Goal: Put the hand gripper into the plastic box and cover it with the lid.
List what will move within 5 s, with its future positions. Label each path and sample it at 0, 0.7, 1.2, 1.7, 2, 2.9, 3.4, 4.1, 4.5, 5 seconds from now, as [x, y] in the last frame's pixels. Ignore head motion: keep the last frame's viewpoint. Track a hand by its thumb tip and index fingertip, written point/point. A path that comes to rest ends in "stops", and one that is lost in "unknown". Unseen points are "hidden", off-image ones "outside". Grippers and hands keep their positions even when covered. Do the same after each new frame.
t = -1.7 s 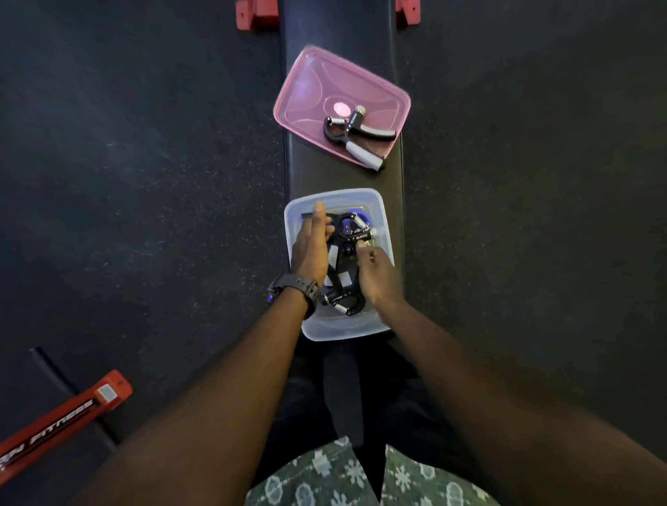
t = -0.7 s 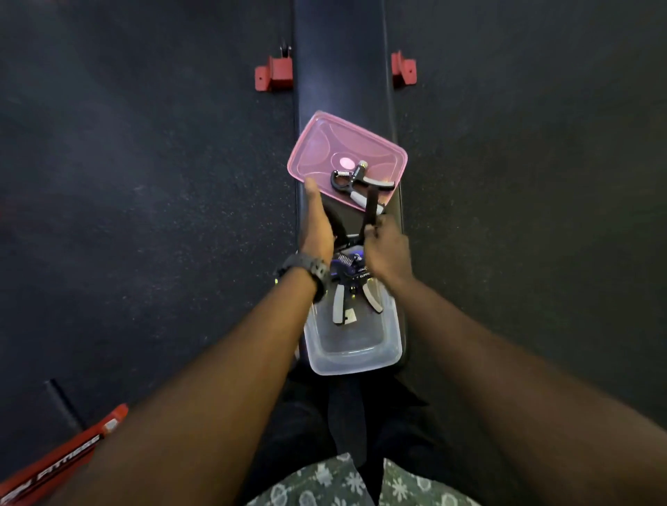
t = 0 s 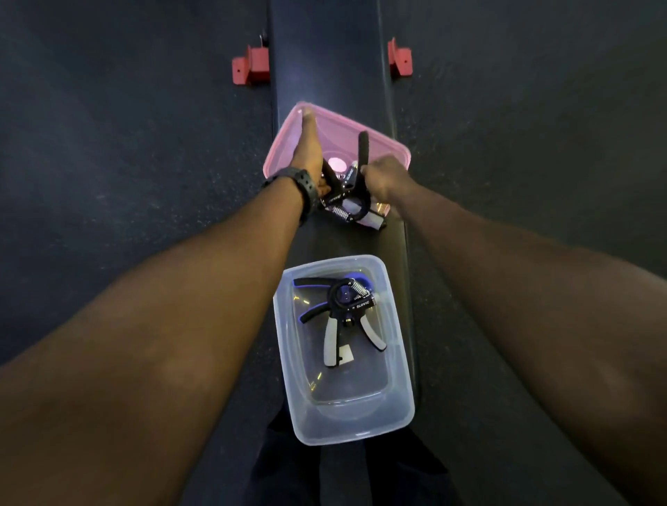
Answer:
black and grey hand gripper: [349, 313] [349, 313] [351, 310] [347, 312] [347, 315] [325, 306] [327, 307] stops
black and blue hand gripper: [331, 291] [331, 291] [343, 294] [340, 298] [322, 296] [328, 318] [336, 328] [332, 320] stops
left hand: [318, 111]/[344, 157] [318, 226]/[349, 256] [329, 317]/[336, 290] [316, 300]/[316, 283] [322, 320]/[306, 299] [317, 326]/[317, 317] [321, 320]/[320, 303] [325, 153]/[336, 186] [318, 165]/[343, 190] [316, 167]/[329, 186]
right hand: [364, 175]/[359, 184] [369, 266]/[357, 259] [358, 346]/[370, 336] [364, 333]/[371, 318] [371, 333]/[367, 327] [345, 330]/[345, 320] [350, 322]/[345, 323] [373, 196]/[373, 199] [353, 191]/[361, 193] [361, 200]/[368, 197]

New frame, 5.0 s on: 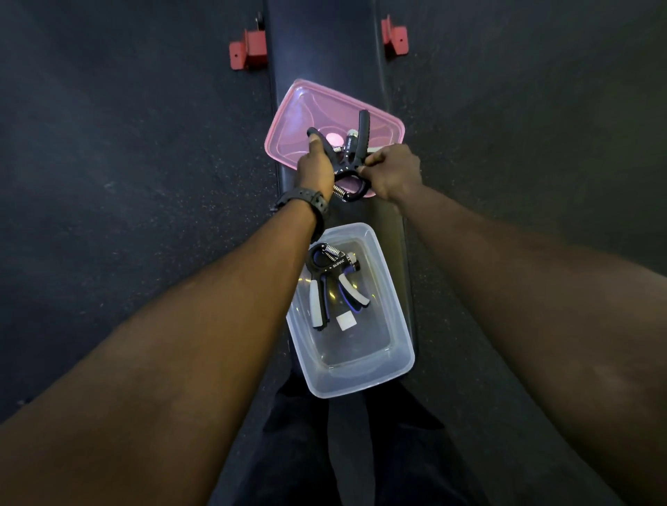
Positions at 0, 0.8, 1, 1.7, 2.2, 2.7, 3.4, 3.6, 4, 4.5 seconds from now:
black hand gripper: [348, 164] [348, 349] [350, 350] [344, 345] [341, 345] [339, 343] [341, 348] stops
left hand: [314, 136]/[327, 156] [346, 329]/[348, 332] [335, 341]/[345, 335] [339, 318]/[353, 305] [348, 306]/[346, 303] [340, 308]/[341, 308] [308, 263]/[330, 282] [306, 256]/[325, 279] [326, 131]/[336, 157] [317, 125]/[332, 143]
right hand: [358, 167]/[364, 165] [339, 368]/[342, 368] [347, 359]/[342, 347] [361, 323]/[375, 323] [359, 316]/[370, 315] [352, 325]/[365, 323] [355, 299]/[361, 314] [358, 301]/[362, 314] [362, 176]/[364, 184] [359, 167]/[366, 146]

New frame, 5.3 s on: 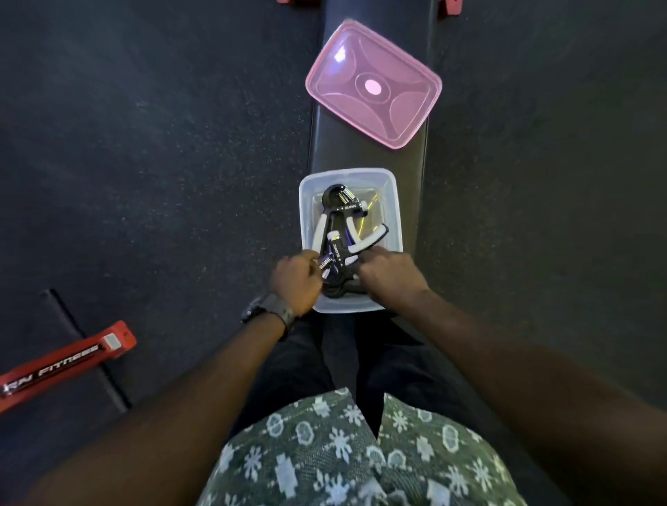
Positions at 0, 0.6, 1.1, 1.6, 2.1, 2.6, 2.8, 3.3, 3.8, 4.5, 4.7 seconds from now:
black and grey hand gripper: [346, 257] [343, 269] [345, 277] [345, 277] [345, 277] [345, 277] [345, 277] [345, 277] [345, 277] hidden hidden
pink plastic lid: [373, 87] [373, 87] [373, 87] [373, 87] [373, 87] [373, 87] [372, 89] [372, 92] [352, 53] [352, 247] [353, 243]
left hand: [316, 270]/[319, 261] [328, 287]/[325, 273] [302, 222]/[323, 237] [302, 208]/[328, 231] [315, 57]/[334, 88] [341, 54]/[352, 82] [345, 51]/[356, 78] [365, 64]/[373, 88] [368, 39]/[361, 42] [332, 241]/[305, 232] [329, 232]/[300, 218]
right hand: [370, 276]/[359, 268] [363, 287]/[359, 282] [362, 240]/[365, 252] [373, 231]/[366, 242] [412, 109]/[406, 122] [419, 47]/[414, 58] [415, 64]/[415, 58] [426, 84]/[422, 78] [361, 70]/[367, 57] [391, 221]/[400, 209] [392, 218]/[405, 208]

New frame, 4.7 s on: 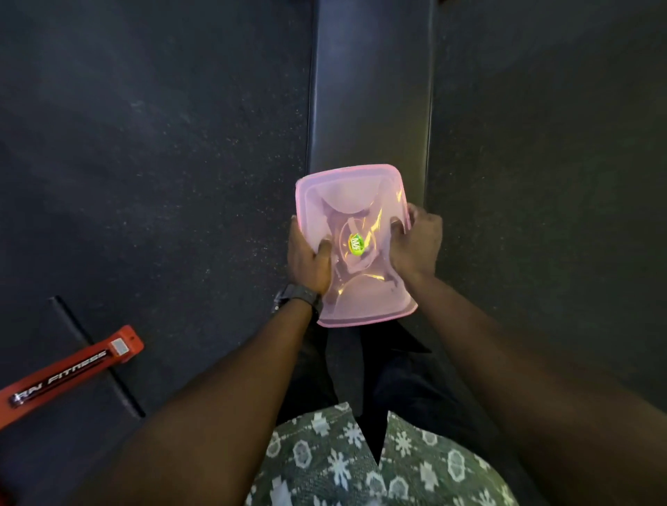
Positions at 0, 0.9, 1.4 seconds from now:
left hand: [329, 236]/[299, 220] [344, 252]/[298, 230] [340, 251]/[297, 231]
right hand: [396, 218]/[408, 206] [393, 234]/[405, 218] [381, 242]/[398, 211]

